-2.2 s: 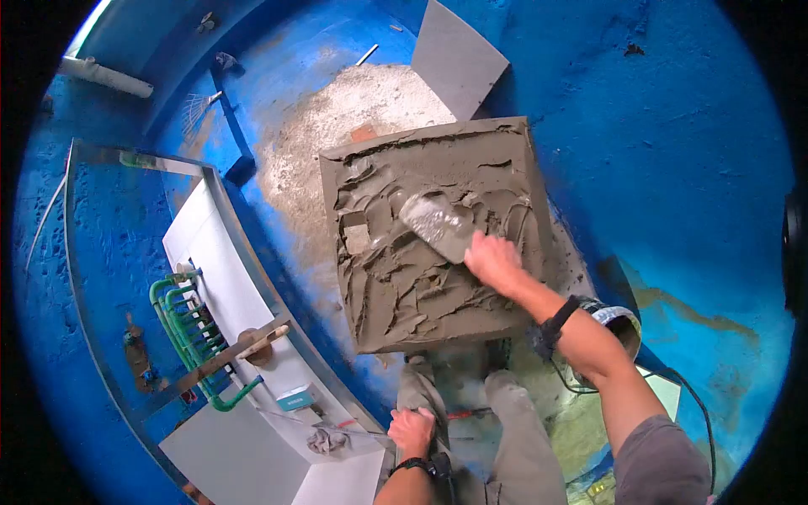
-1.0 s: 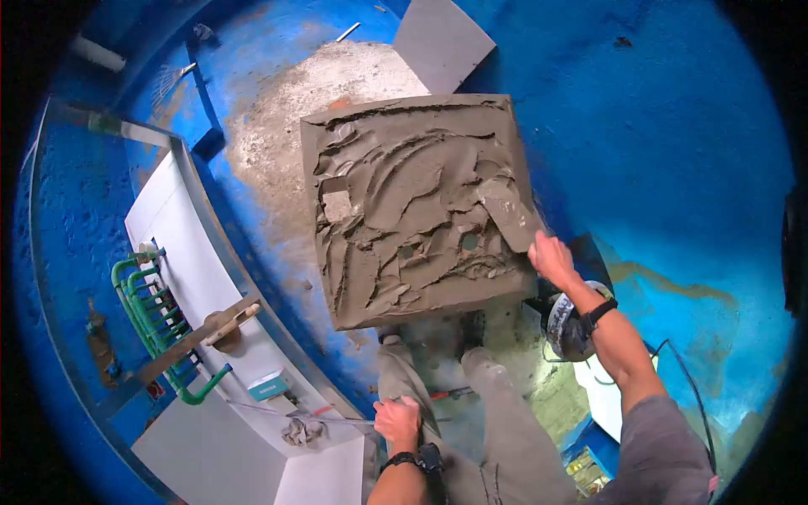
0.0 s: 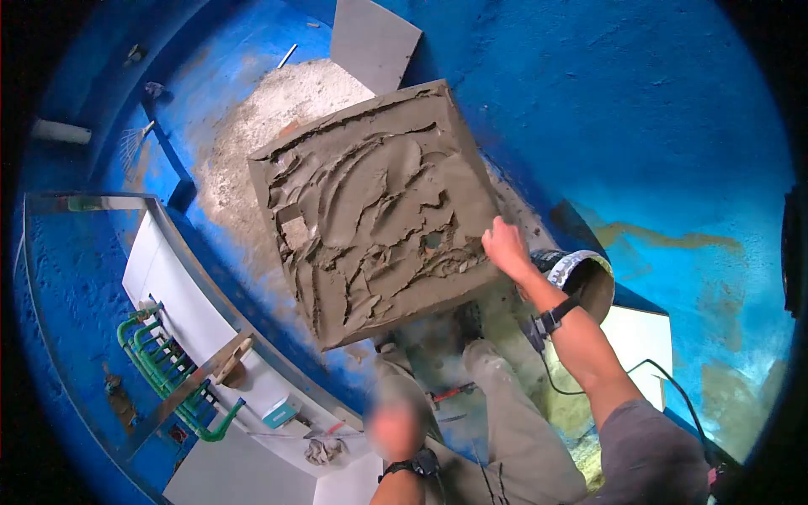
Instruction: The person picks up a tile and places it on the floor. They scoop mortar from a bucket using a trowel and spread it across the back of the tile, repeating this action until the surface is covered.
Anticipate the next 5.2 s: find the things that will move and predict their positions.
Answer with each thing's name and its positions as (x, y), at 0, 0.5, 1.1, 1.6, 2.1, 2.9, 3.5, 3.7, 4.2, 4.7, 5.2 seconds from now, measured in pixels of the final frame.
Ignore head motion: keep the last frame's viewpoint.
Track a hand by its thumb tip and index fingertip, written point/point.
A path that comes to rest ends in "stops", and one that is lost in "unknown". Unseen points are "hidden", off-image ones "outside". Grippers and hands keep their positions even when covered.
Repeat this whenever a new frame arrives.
steel trowel with wooden handle: (473, 208) (468, 166) (498, 251) (490, 312) (438, 319) (597, 313) (577, 313) (585, 319) (578, 326) (473, 296) (451, 309)
left hand: (399, 407)/(386, 414) (400, 407)/(385, 413) (399, 407)/(386, 412) (403, 407)/(388, 413) (407, 407)/(393, 414) (421, 409)/(403, 412) (428, 415)/(411, 419) (429, 417)/(413, 422) (424, 423)/(410, 428) (415, 428)/(404, 434) (415, 431)/(402, 436)
right hand: (486, 232)/(496, 230) (492, 184)/(495, 183) (526, 270)/(533, 266) (488, 345)/(494, 347) (474, 339)/(475, 339) (601, 340)/(605, 341) (583, 336)/(588, 342) (591, 346)/(594, 354) (581, 362)/(583, 368) (474, 331)/(484, 329) (473, 332)/(486, 326)

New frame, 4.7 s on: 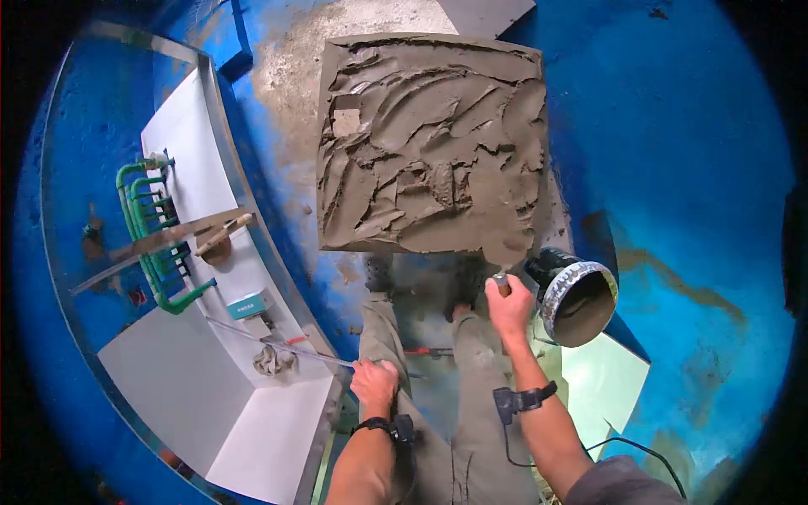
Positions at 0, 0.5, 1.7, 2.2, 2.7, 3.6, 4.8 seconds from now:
steel trowel with wooden handle: (502, 242) (474, 249) (515, 257) (535, 281) (455, 143) (431, 122) (520, 162)
left hand: (383, 364)/(369, 367) (382, 368)/(366, 368) (382, 363)/(366, 363) (389, 363)/(370, 364) (382, 359)/(367, 361) (343, 324)/(333, 327) (364, 331)/(348, 331)
right hand: (491, 277)/(500, 281) (487, 280)/(500, 281) (526, 289)/(535, 290) (539, 314)/(548, 321) (452, 168)/(458, 186) (452, 152)/(461, 155) (512, 191)/(520, 201)

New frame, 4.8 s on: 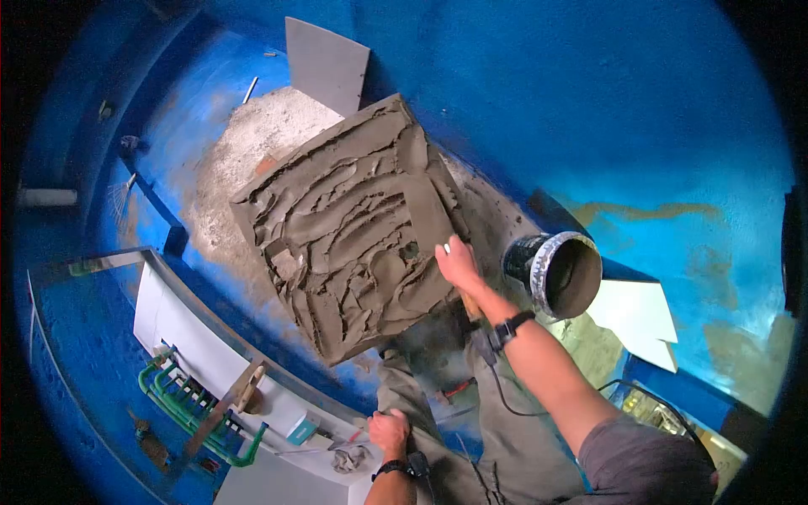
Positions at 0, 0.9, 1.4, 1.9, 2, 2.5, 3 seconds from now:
steel trowel with wooden handle: (431, 220) (576, 287) (563, 285) (584, 292) (589, 281) (400, 237) (297, 206)
left hand: (393, 412)/(382, 417) (426, 408)/(413, 415) (449, 410)/(431, 415) (456, 423)/(425, 421) (453, 424)/(421, 420) (412, 448)/(405, 451) (389, 451)/(387, 456)
right hand: (438, 249)/(450, 250) (579, 317)/(584, 314) (569, 294)/(574, 301) (596, 307)/(597, 316) (596, 309)/(599, 317) (416, 285)/(424, 295) (314, 244)/(329, 242)

